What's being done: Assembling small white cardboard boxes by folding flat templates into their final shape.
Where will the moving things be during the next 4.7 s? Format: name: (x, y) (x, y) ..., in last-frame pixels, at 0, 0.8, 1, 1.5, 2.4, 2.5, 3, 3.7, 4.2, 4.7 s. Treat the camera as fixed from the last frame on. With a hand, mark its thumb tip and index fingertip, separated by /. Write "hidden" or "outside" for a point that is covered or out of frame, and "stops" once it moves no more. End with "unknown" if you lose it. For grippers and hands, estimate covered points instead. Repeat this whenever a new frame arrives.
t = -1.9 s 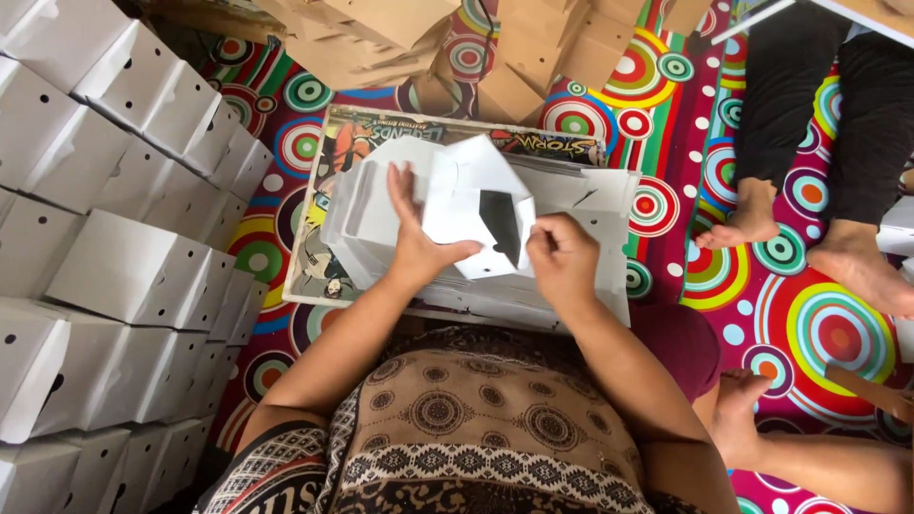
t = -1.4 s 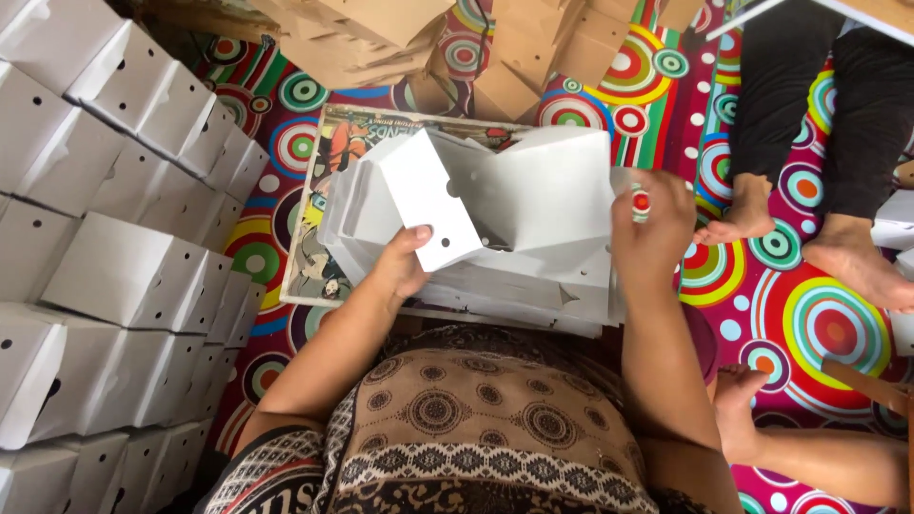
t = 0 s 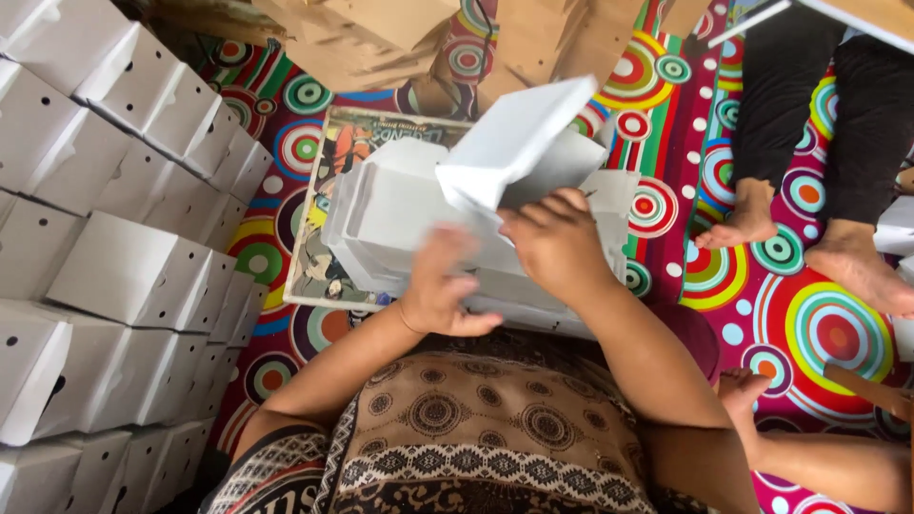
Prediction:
white cardboard box: (521, 154) (478, 191) (483, 192) (483, 198) (496, 228) (484, 223) (498, 218) stops
white cardboard box: (131, 271) (131, 271) (131, 271) (131, 271) (131, 271) (131, 271) (122, 276) (309, 191) (481, 201) (514, 218)
left hand: (502, 318)/(458, 289) (464, 242)/(461, 243) (467, 247)/(461, 245) (479, 254)/(474, 257) (405, 266)/(400, 230) (383, 263)/(376, 227) (164, 315)/(149, 300) (300, 243)/(302, 244) (481, 240)/(451, 191) (442, 229)/(431, 178)
right hand: (502, 227)/(503, 223) (547, 245)/(546, 247) (539, 266)/(540, 251) (524, 279)/(519, 268) (574, 305)/(577, 243) (571, 298)/(577, 241) (568, 280)/(574, 236) (513, 251)/(512, 226) (510, 233)/(504, 232) (598, 186)/(601, 172)

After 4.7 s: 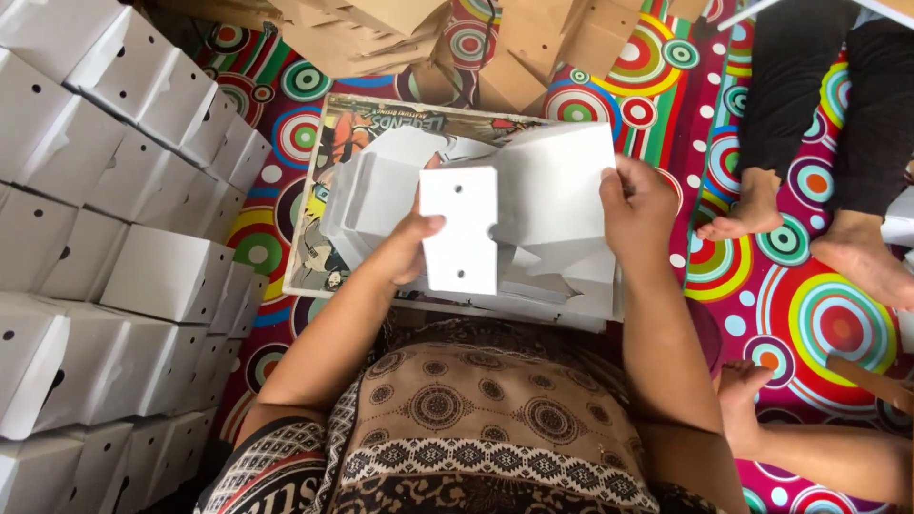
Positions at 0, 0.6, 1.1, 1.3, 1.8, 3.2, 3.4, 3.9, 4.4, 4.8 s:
white cardboard box: (514, 211) (486, 183) (453, 156) (441, 157) (444, 180) (476, 212) (495, 218) (505, 214) stops
white cardboard box: (167, 276) (167, 276) (167, 276) (167, 276) (167, 276) (167, 276) (167, 276) (124, 282) (134, 277) (167, 253)
left hand: (441, 222)/(430, 170) (400, 186)/(448, 195) (430, 221)/(377, 172) (495, 251)/(386, 193) (507, 301)/(512, 252) (368, 204)/(376, 199) (399, 259)/(390, 216) (193, 292)/(184, 281) (194, 305)/(188, 295) (178, 277)/(179, 281)
right hand: (601, 180)/(604, 165) (527, 258)/(534, 247) (536, 248)/(555, 261) (512, 247)/(527, 198) (487, 251)/(494, 263) (599, 254)/(580, 233) (567, 302)/(572, 235) (563, 289)/(572, 231) (564, 286)/(573, 231) (573, 266)/(583, 222)

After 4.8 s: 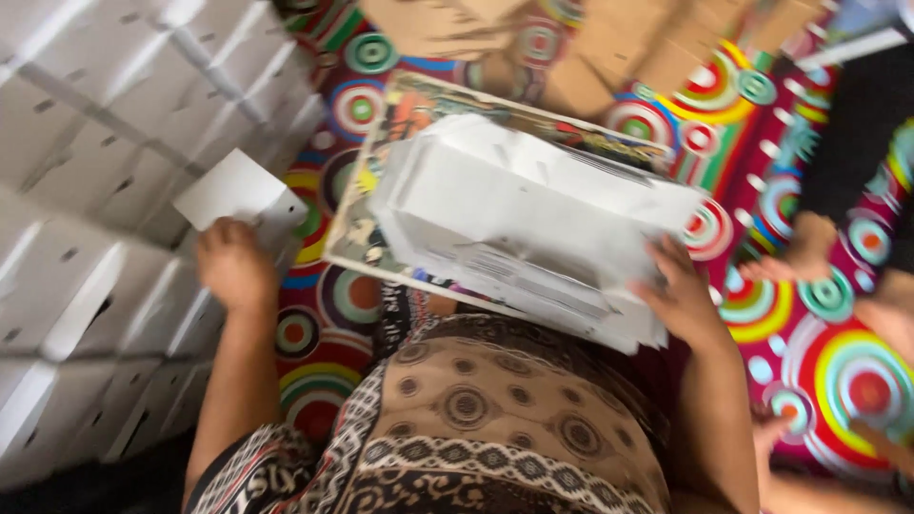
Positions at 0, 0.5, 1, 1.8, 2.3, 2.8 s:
white cardboard box: (243, 203) (638, 202) (621, 225) (585, 206) (650, 229) (578, 191)
left hand: (241, 226)/(241, 230) (546, 234)/(546, 234) (540, 240)/(500, 152) (450, 212)/(475, 185) (532, 217)/(565, 176) (473, 223)/(485, 202)
right hand: (627, 286)/(644, 242) (553, 250)/(562, 229) (588, 243)/(588, 227) (661, 228)/(673, 214) (577, 259)/(578, 256) (577, 275)/(586, 249)

